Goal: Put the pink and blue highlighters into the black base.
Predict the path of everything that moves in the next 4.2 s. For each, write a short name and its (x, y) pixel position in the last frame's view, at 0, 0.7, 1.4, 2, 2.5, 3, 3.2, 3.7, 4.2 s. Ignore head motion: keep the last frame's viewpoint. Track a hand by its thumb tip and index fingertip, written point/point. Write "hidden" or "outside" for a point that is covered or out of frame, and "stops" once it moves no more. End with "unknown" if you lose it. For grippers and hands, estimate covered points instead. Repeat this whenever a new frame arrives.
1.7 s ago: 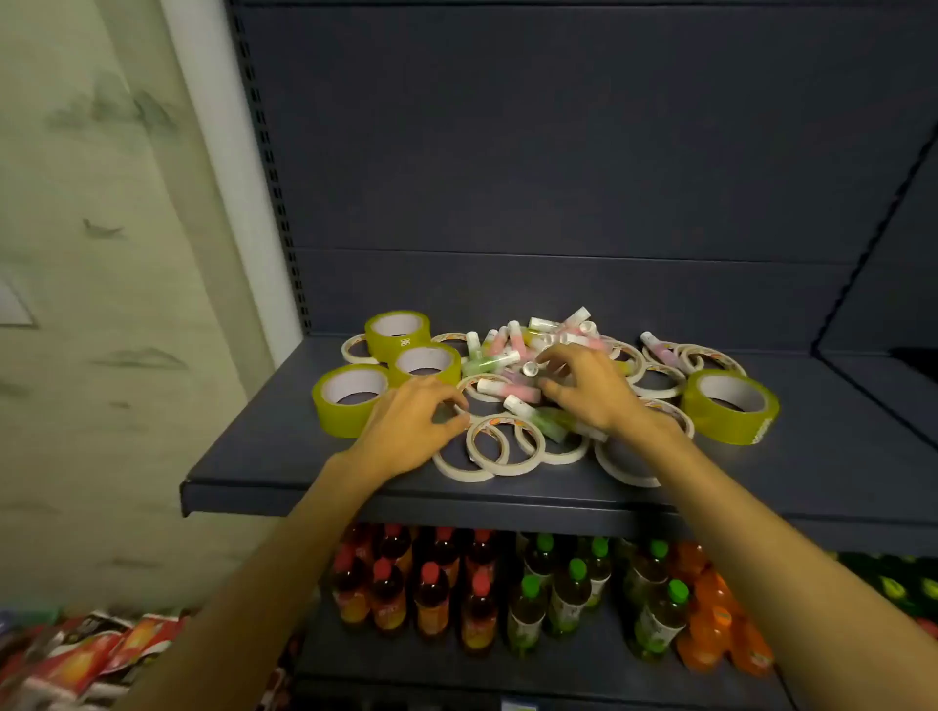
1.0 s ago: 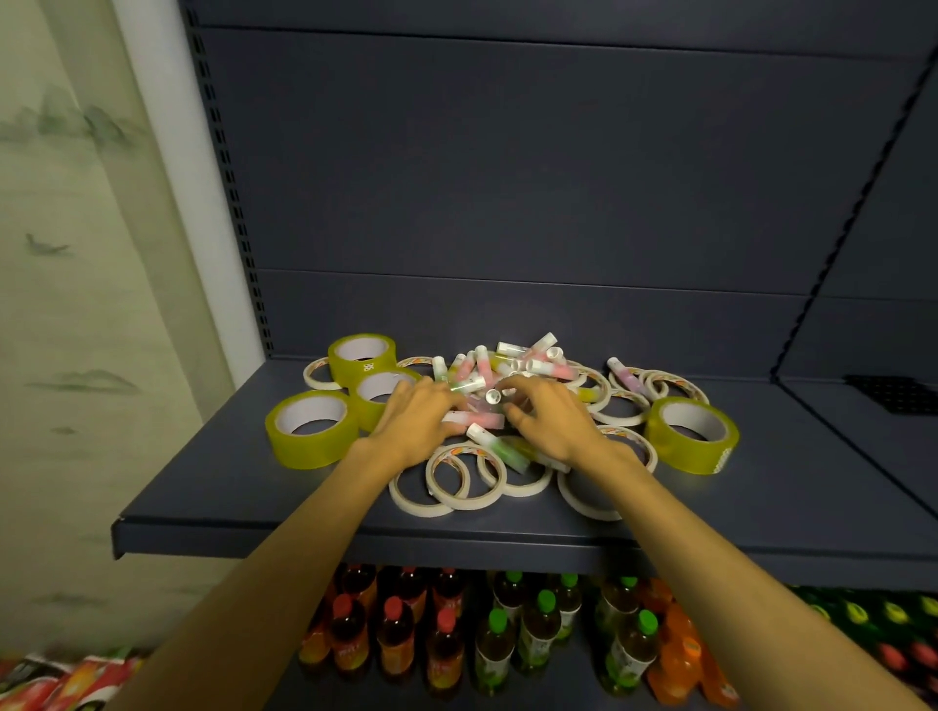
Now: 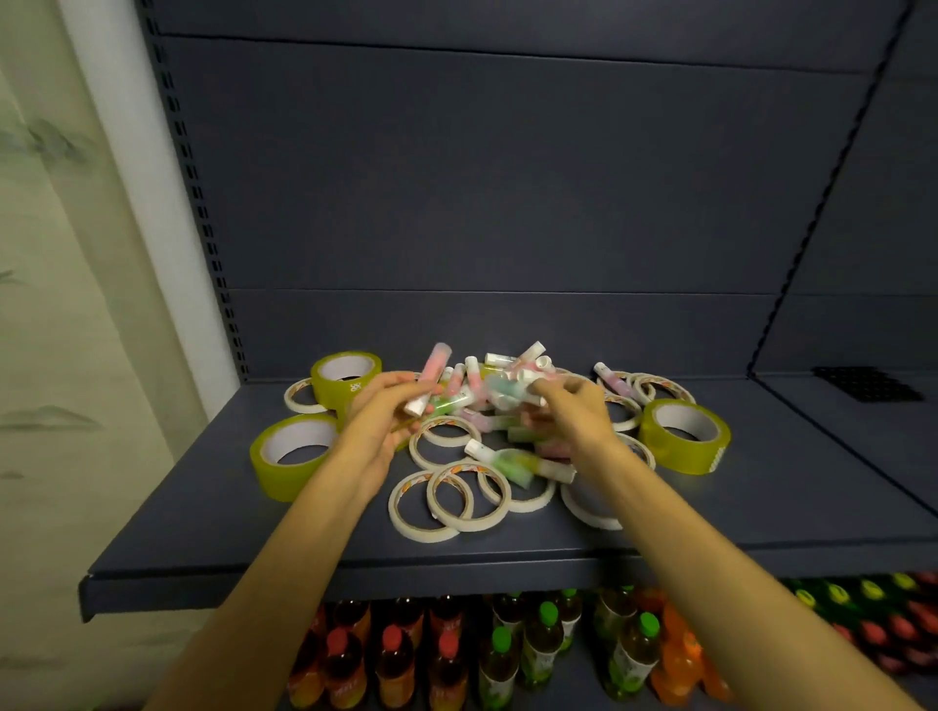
pink highlighter: (429, 377) (690, 402) outside (865, 357) (833, 345) (833, 347) stops
blue highlighter: (513, 390) (791, 407) outside (936, 363) (880, 344) (860, 345) (859, 346) (855, 346) (849, 350)
left hand: (433, 383)/(426, 376) (710, 412)/(704, 393) outside (885, 353)/(874, 331) (843, 346)/(848, 326) (845, 346)/(844, 325) (844, 348)/(845, 325) (847, 348)/(847, 327) (854, 353)/(854, 329)
right hand: (529, 387)/(529, 396) (784, 427)/(765, 420) outside outside (881, 347)/(894, 324) (860, 350)/(866, 328) (860, 351)/(867, 328) (855, 353)/(863, 330) (849, 357)/(853, 333)

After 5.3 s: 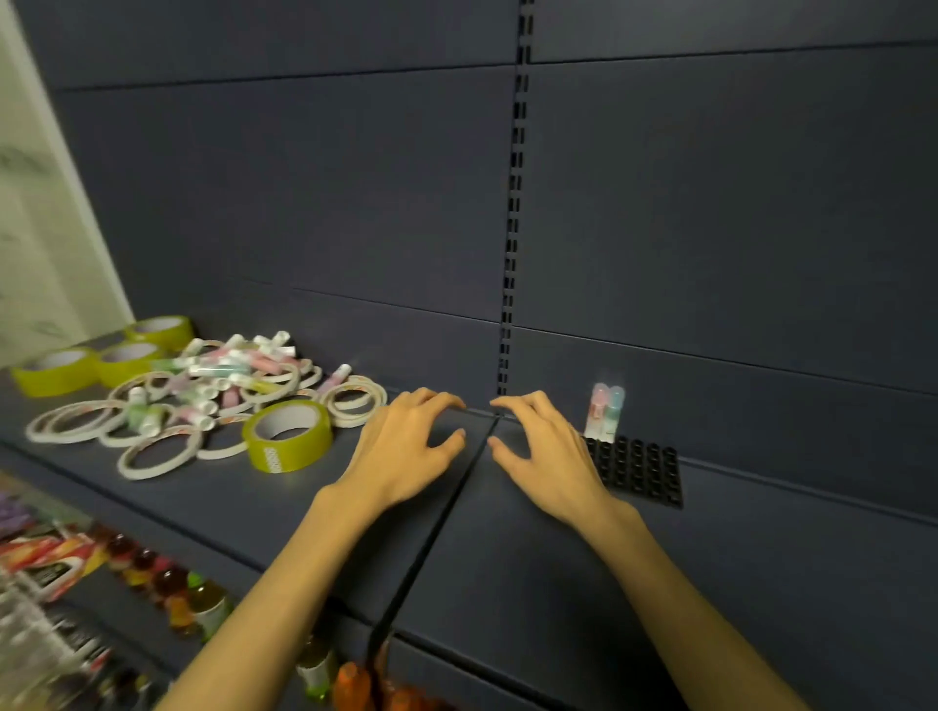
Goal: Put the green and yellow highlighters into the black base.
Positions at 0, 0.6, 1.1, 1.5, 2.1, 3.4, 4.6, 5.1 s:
green highlighter: (138, 409) (138, 409) (138, 409) (138, 409) (129, 413) (262, 429) (581, 377) (632, 398)
yellow highlighter: (152, 419) (152, 419) (152, 419) (152, 419) (145, 414) (310, 464) (650, 416) (662, 411)
left hand: (462, 430)/(462, 405) (105, 488)/(124, 453) (38, 442)/(59, 418) (103, 411)/(128, 390) (117, 405)/(136, 398) (258, 449)/(272, 426) (588, 379)/(585, 343) (636, 397)/(637, 369)
right hand: (489, 438)/(492, 400) (155, 464)/(168, 432) (107, 418)/(117, 396) (153, 397)/(159, 387) (118, 409)/(158, 418) (306, 477)/(314, 463) (653, 428)/(671, 391) (656, 425)/(669, 390)

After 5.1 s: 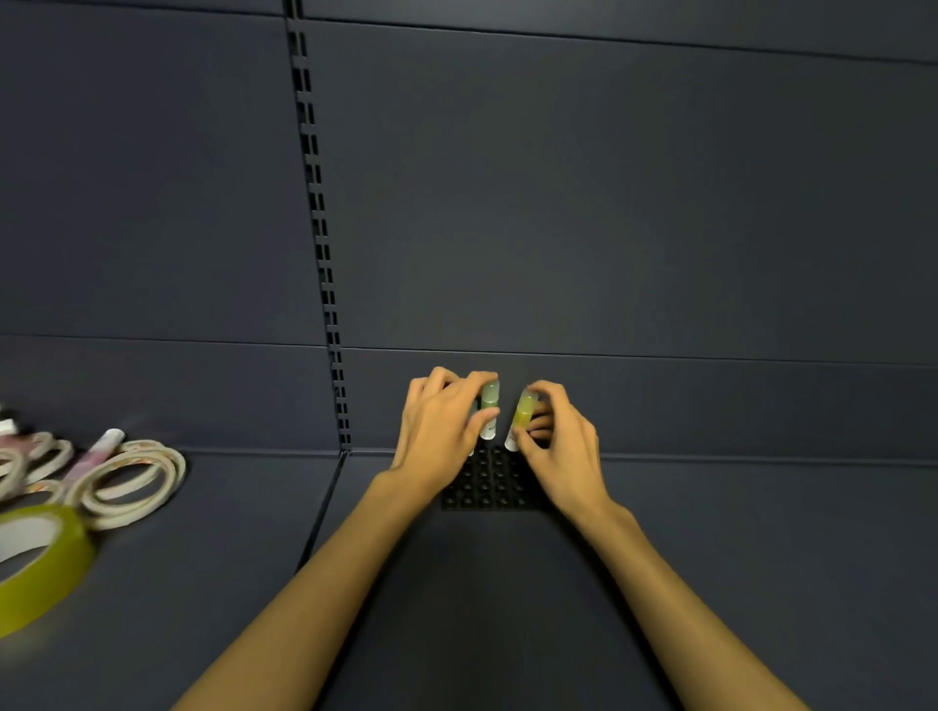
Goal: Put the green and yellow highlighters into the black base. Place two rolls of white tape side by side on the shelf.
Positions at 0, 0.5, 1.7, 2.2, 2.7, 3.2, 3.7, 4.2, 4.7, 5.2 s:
yellow highlighter: (520, 419) (508, 421) (501, 425) stops
left hand: (493, 407)/(490, 377) (489, 421)/(482, 394) (430, 439)/(451, 408) (177, 565)/(186, 501) outside outside outside outside outside outside
right hand: (516, 431)/(524, 394) (504, 431)/(510, 397) (508, 437)/(502, 388) (238, 519)/(226, 494) outside outside outside outside outside outside

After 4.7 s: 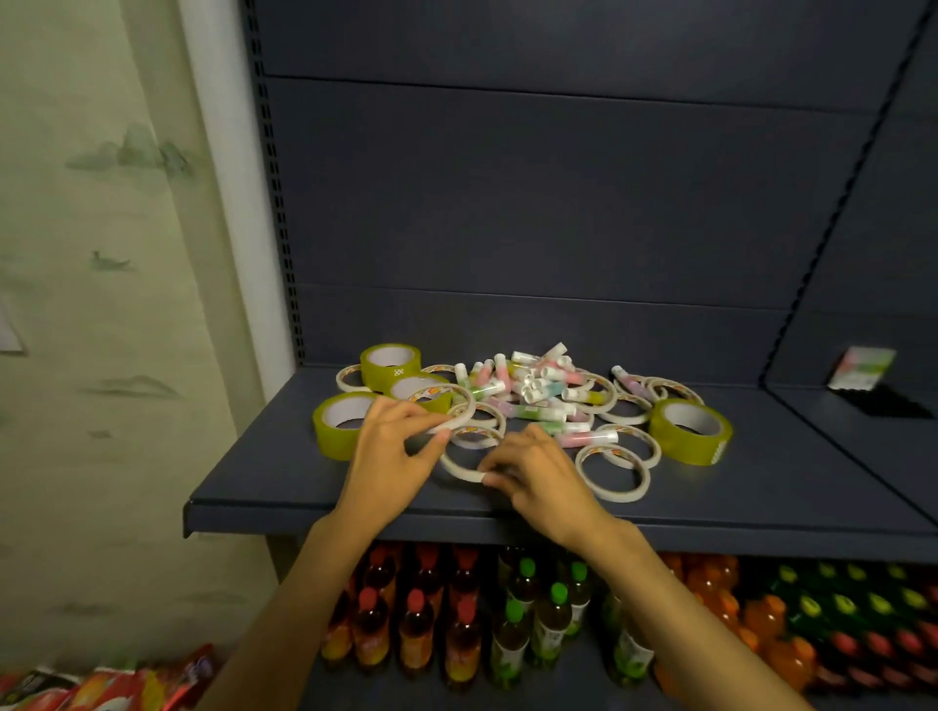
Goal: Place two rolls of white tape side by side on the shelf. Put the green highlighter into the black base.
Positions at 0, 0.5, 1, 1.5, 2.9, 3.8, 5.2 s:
thin white tape roll: (438, 408) (629, 417) (929, 455) outside outside stops
thin white tape roll: (472, 454) (711, 445) outside outside outside stops
left hand: (447, 432)/(450, 416) (642, 448)/(646, 432) outside outside outside outside (531, 458)/(515, 438)
right hand: (485, 474)/(478, 466) (724, 478)/(717, 473) outside outside outside outside (580, 417)/(564, 407)

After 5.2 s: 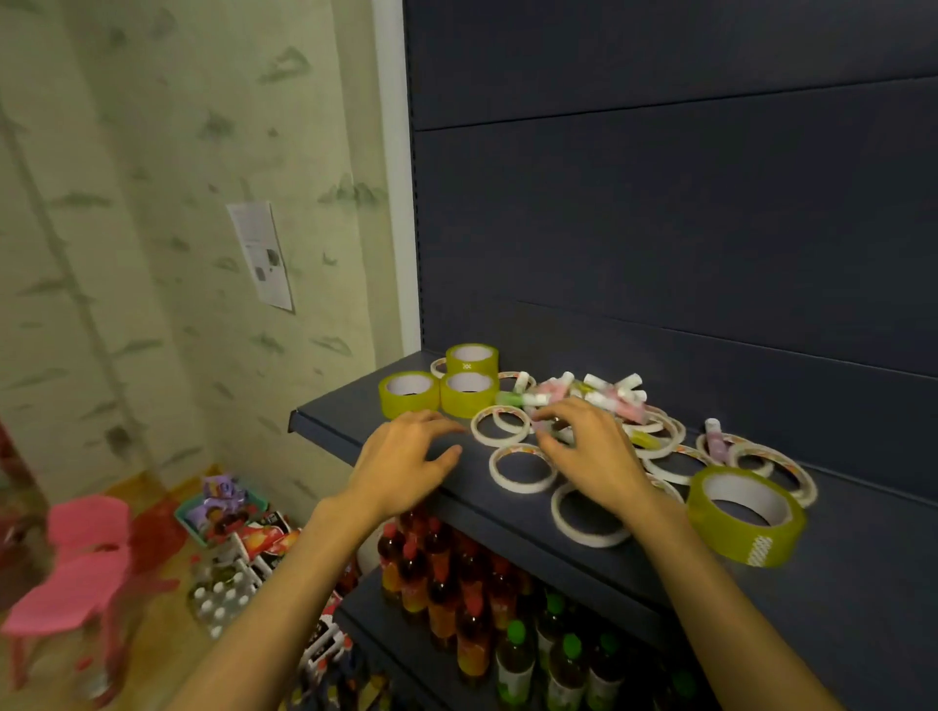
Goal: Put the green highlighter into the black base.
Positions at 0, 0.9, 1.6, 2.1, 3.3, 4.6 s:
green highlighter: hidden (547, 421) (558, 429) (595, 432) outside outside
wide yellow tape roll: (410, 394) (411, 387) (416, 362) (457, 368) outside outside
left hand: (460, 444)/(466, 426) (424, 404)/(414, 392) (426, 380)/(426, 378) (467, 390)/(470, 383) outside outside
right hand: (539, 429)/(529, 416) (547, 433)/(549, 423) (561, 425)/(572, 424) (609, 438)/(599, 432) outside outside

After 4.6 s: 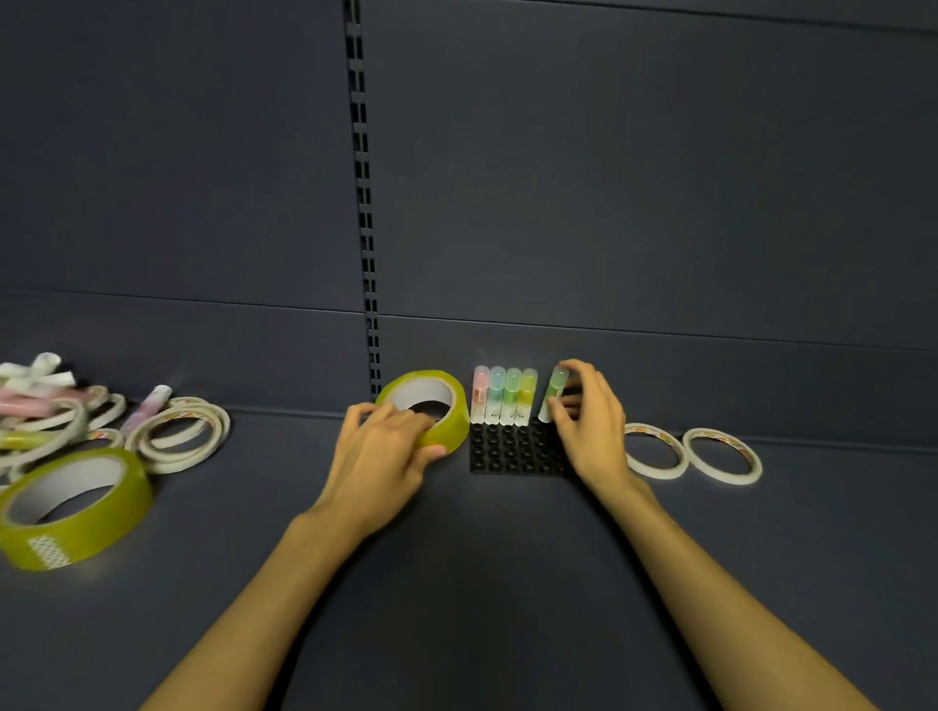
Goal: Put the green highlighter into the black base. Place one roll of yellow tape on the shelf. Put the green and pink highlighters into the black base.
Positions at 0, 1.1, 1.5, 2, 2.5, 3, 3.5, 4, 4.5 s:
wide yellow tape roll: (424, 412) (426, 409) (586, 414) outside outside outside outside hidden hidden
left hand: (443, 443)/(430, 434) (454, 439)/(441, 431) (596, 450)/(569, 441) (885, 476)/(850, 462) (924, 484)/(890, 464) (905, 457)/(865, 423) (648, 521)/(613, 468) outside/(94, 627) outside
right hand: (554, 400)/(558, 368) (541, 407)/(548, 377) (711, 412)/(712, 399) outside outside outside/(926, 453) (720, 484)/(705, 456) (237, 634)/(243, 568) outside

